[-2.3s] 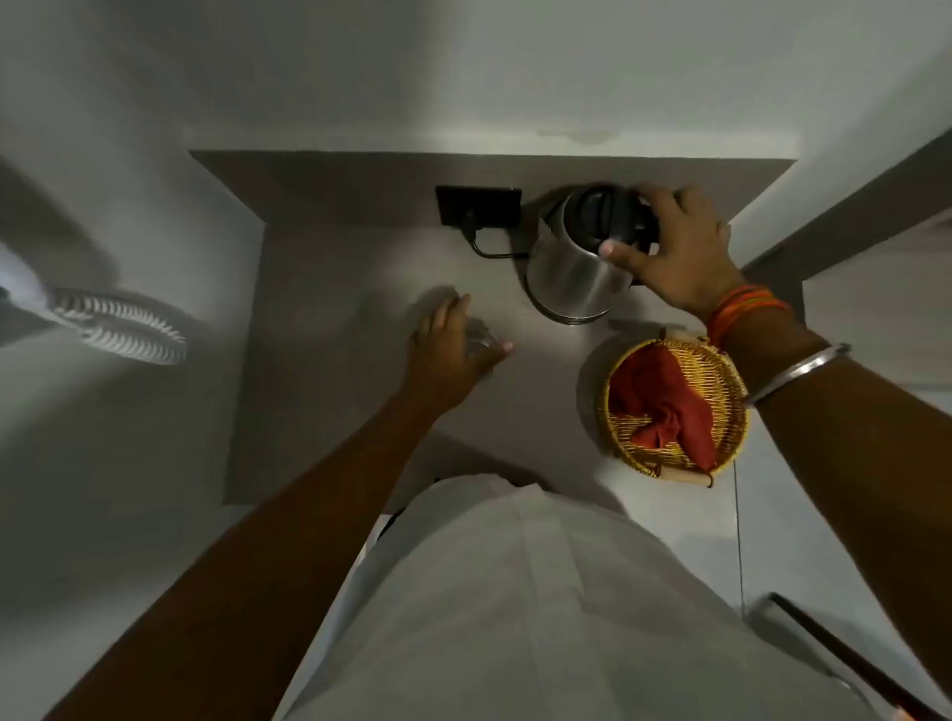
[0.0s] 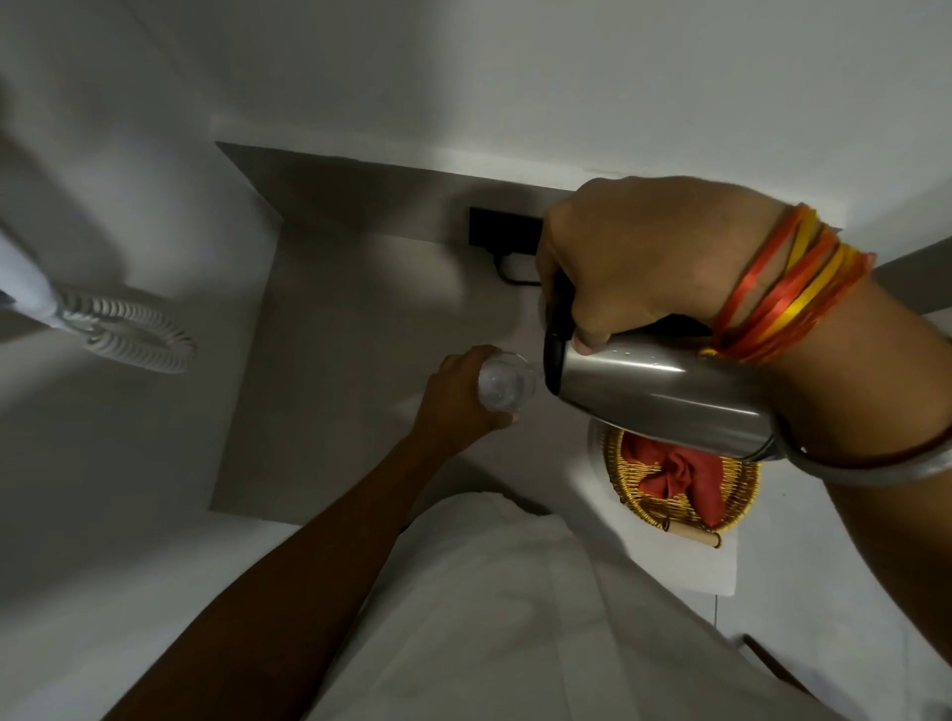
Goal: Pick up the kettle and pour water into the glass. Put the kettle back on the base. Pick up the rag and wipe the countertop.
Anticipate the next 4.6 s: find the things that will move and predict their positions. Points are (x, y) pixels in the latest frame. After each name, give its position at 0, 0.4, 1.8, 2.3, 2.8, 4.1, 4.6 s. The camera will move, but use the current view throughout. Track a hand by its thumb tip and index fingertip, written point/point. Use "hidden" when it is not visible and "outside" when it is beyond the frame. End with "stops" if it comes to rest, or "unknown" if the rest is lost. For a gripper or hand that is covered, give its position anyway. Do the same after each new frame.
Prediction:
steel electric kettle: hidden (680, 377) (625, 293) stops
clear drinking glass: (504, 382) (509, 379) (498, 371) (481, 370) (426, 339) (443, 308) (462, 340)
red rag: (677, 471) (677, 471) (677, 471) (651, 417) (456, 419) (437, 420) (572, 440)
left hand: (531, 425)/(502, 361) (532, 418)/(503, 360) (520, 407)/(498, 349) (506, 403)/(483, 348) (456, 376)/(428, 316) (473, 344)/(450, 279) (487, 372)/(471, 315)

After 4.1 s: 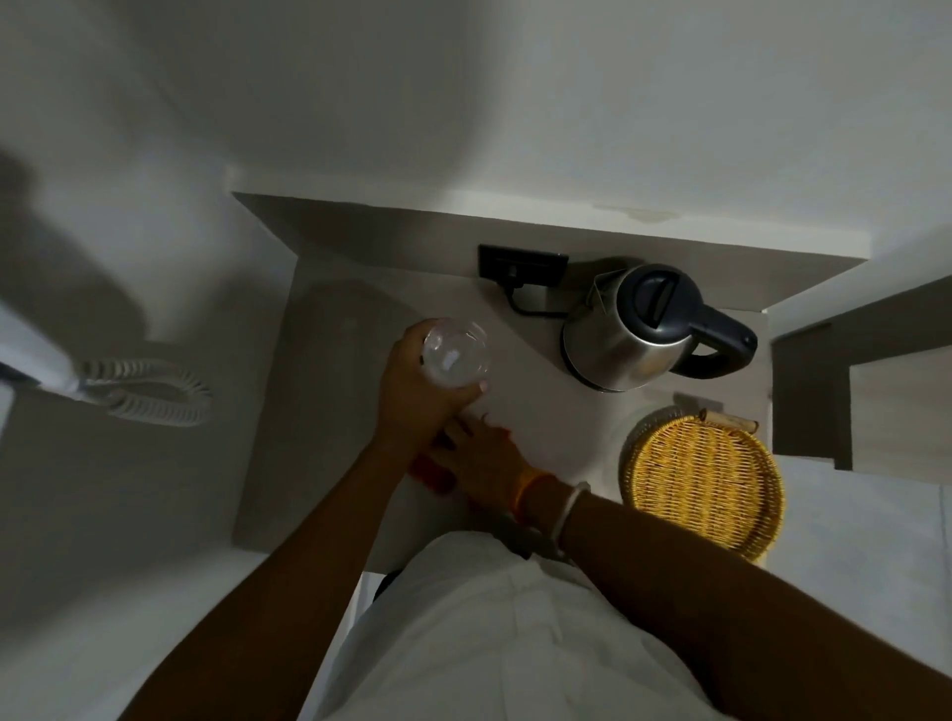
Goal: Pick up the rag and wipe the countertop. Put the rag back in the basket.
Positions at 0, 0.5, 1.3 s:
clear drinking glass: (454, 354) (474, 383) (494, 401)
red rag: (451, 459) (589, 480) (691, 471)
left hand: (485, 385)/(460, 324) (500, 412)/(482, 356) (523, 439)/(486, 367)
right hand: (453, 480)/(429, 446) (603, 502)/(580, 472) (674, 472)/(684, 434)

